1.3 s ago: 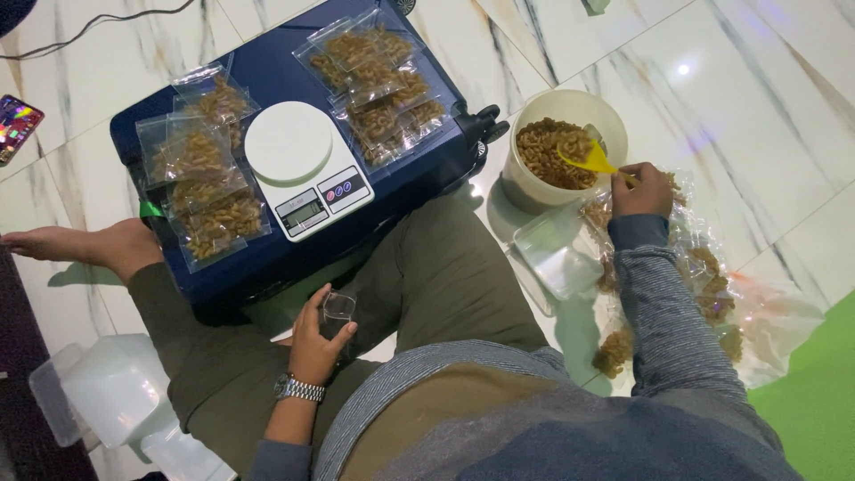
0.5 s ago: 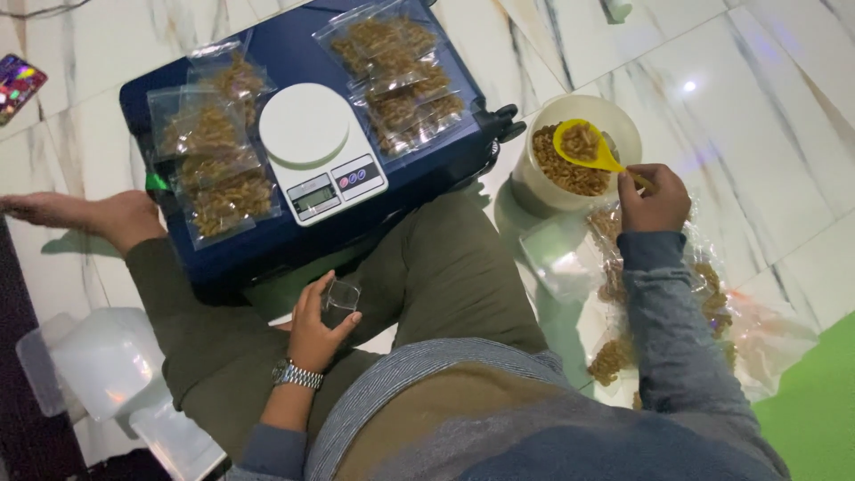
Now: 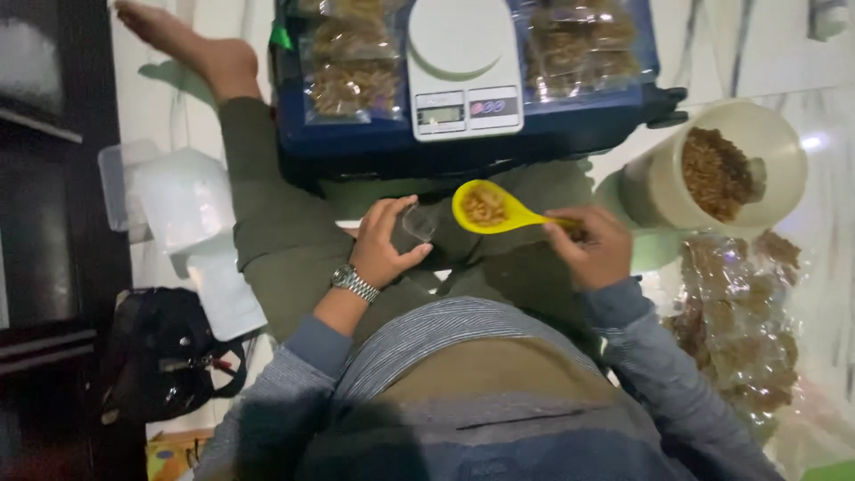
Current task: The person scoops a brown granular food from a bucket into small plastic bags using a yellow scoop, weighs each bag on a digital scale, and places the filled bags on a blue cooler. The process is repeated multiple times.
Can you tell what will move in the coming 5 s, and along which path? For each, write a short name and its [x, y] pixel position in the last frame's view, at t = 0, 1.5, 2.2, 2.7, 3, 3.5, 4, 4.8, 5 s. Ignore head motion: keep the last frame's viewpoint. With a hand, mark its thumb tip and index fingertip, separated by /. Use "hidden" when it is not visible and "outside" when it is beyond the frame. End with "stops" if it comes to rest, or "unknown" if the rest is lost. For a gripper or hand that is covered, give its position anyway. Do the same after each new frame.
yellow plastic scoop: [502, 212] [741, 152] [720, 209] stops
small clear zip bag: [417, 227] [395, 227] [434, 244] [435, 252] [433, 252] [431, 248] [431, 249] [423, 215] [448, 180]
left hand: [430, 245]/[414, 196] [376, 205]/[378, 203] [421, 225]/[419, 224] [423, 230]/[421, 223] [427, 232]/[423, 227] [426, 231]/[424, 228] [427, 234]/[425, 231] [383, 209]/[380, 210] [375, 207]/[373, 205]
right hand: [545, 224]/[552, 214] [781, 192]/[786, 181] [441, 233]/[447, 201] [431, 225]/[435, 213] [431, 230]/[432, 224] [432, 232]/[432, 226] [433, 232]/[432, 227] [448, 228]/[453, 209] [474, 201]/[485, 179]

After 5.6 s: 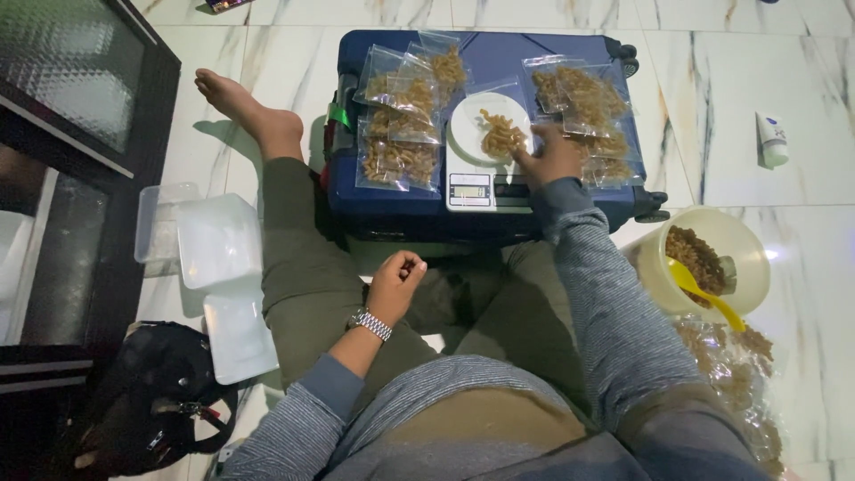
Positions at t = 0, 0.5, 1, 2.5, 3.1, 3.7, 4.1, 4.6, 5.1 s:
small clear zip bag: [498, 128] [499, 129] [499, 129] [525, 78] [531, 72] stops
small clear zip bag: hidden hidden hidden hidden hidden hidden hidden [664, 341] [565, 287]
left hand: [423, 264]/[418, 264] [424, 262]/[420, 262] [425, 263]/[421, 264] [427, 267]/[423, 268] [444, 273]/[437, 273] [454, 280]/[448, 279] stops
right hand: [514, 154]/[530, 130] [535, 151]/[553, 145] [512, 150]/[534, 150] [538, 102]/[539, 78] [627, 356]/[646, 340] [633, 350]/[653, 332] [647, 342]/[654, 333] [675, 333]/[680, 334] [620, 279]/[611, 276]

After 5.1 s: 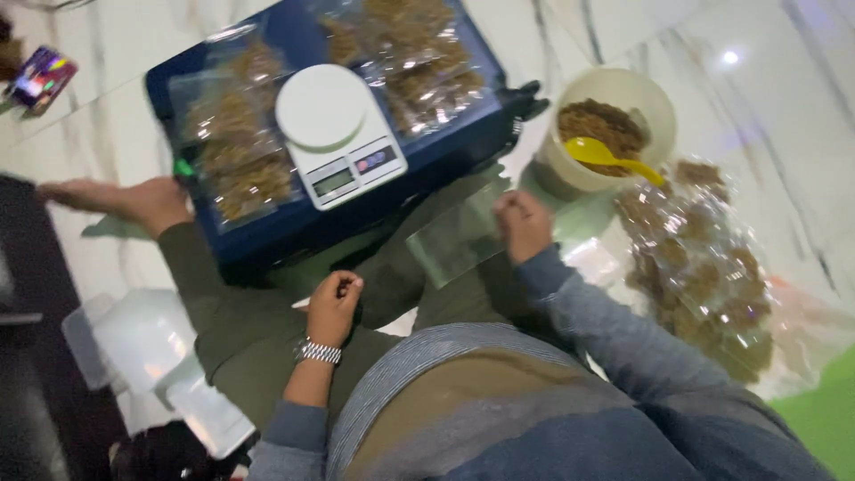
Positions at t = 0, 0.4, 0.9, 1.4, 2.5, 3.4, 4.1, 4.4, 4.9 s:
small clear zip bag: [458, 235] [365, 257] [356, 275] [362, 268] [370, 284] [372, 273] [369, 281] stops
left hand: [359, 281]/[354, 280] [303, 273]/[302, 270] [386, 291]/[374, 295] [364, 282]/[364, 283] [394, 302]/[368, 258] [368, 289]/[355, 254] [384, 295]/[368, 259] stops
right hand: [503, 205]/[496, 205] [395, 251]/[397, 251] [379, 278]/[386, 273] [387, 277]/[387, 270] [382, 286]/[373, 284] [396, 273]/[370, 255] [384, 278]/[374, 278] [382, 289]/[371, 265] [380, 281]/[369, 271]

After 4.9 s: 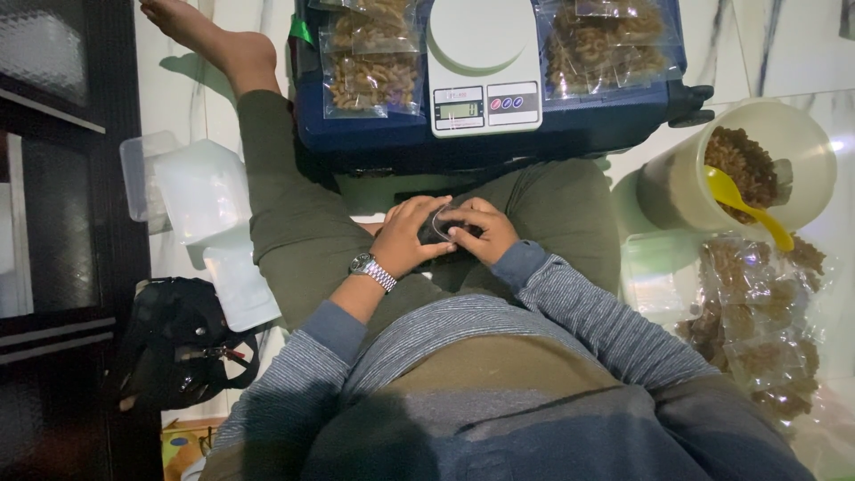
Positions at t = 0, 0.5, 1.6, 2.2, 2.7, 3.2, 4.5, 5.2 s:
yellow plastic scoop: [739, 203] [739, 203] [739, 203] [724, 195] [736, 190] [738, 194] [774, 191] [776, 176]
small clear zip bag: [438, 224] [437, 224] [443, 229] [438, 226] [435, 224] [423, 222] stops
left hand: [452, 249]/[449, 198] [454, 246]/[447, 196] [454, 256]/[448, 200] [448, 246]/[446, 201] [445, 245]/[439, 200] [432, 239]/[423, 189] [434, 244]/[421, 188] [433, 241]/[417, 186]
right hand: [451, 229]/[443, 214] [456, 227]/[438, 209] [453, 237]/[450, 209] [718, 178]/[727, 162] [767, 207]/[774, 209] [772, 196]/[778, 209] [789, 227]/[799, 220] [798, 220]/[807, 214]

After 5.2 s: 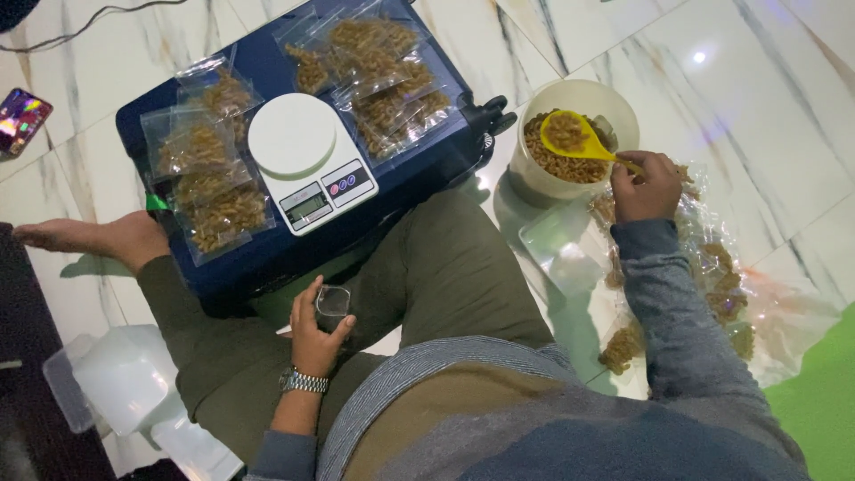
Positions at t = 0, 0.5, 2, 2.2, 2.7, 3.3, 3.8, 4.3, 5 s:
yellow plastic scoop: [583, 142] [406, 243] [586, 137] [575, 167] [586, 168] stops
small clear zip bag: [331, 306] [339, 305] [324, 307] [332, 308] [367, 312] [376, 318] [374, 320] [353, 311] [306, 134]
left hand: [353, 320]/[317, 280] [360, 319]/[321, 278] [300, 301]/[302, 296] [302, 300]/[305, 299] [335, 301]/[332, 295] [342, 303]/[342, 300] [339, 302]/[340, 302] [320, 301]/[320, 298] [329, 290]/[332, 287]
right hand: [620, 164]/[622, 157] [450, 240]/[448, 233] [624, 151]/[620, 146] [596, 166]/[607, 144] [358, 288]/[355, 271] [357, 293]/[358, 290] [355, 294]/[354, 289] [355, 299]/[356, 288] [310, 138]/[320, 116]

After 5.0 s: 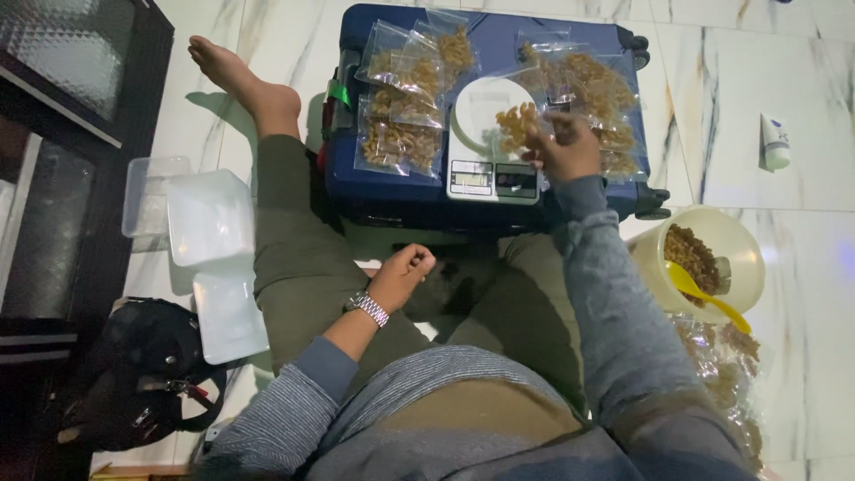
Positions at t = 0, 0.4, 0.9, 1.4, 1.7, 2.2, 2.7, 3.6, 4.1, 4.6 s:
small clear zip bag: [512, 123] [515, 118] [515, 118] [515, 118] [515, 118] [515, 118] [512, 133] [481, 63] [474, 70] [483, 79]
left hand: [433, 258]/[431, 257] [439, 261]/[434, 258] [444, 278]/[435, 288] [402, 221]/[385, 186] [303, 57]/[240, 47] [275, 45]/[234, 49] [295, 45]/[261, 39] [406, 310]/[407, 297] [408, 308]/[407, 298] [433, 391]/[428, 380]
right hand: [523, 129]/[538, 117] [544, 134]/[558, 130] [518, 243]/[521, 246] [523, 248]/[524, 251] [524, 247]/[527, 251] [551, 236]/[550, 236] [509, 154]/[551, 132] [489, 73]/[491, 71] [473, 80]/[475, 61] [606, 324]/[609, 321]

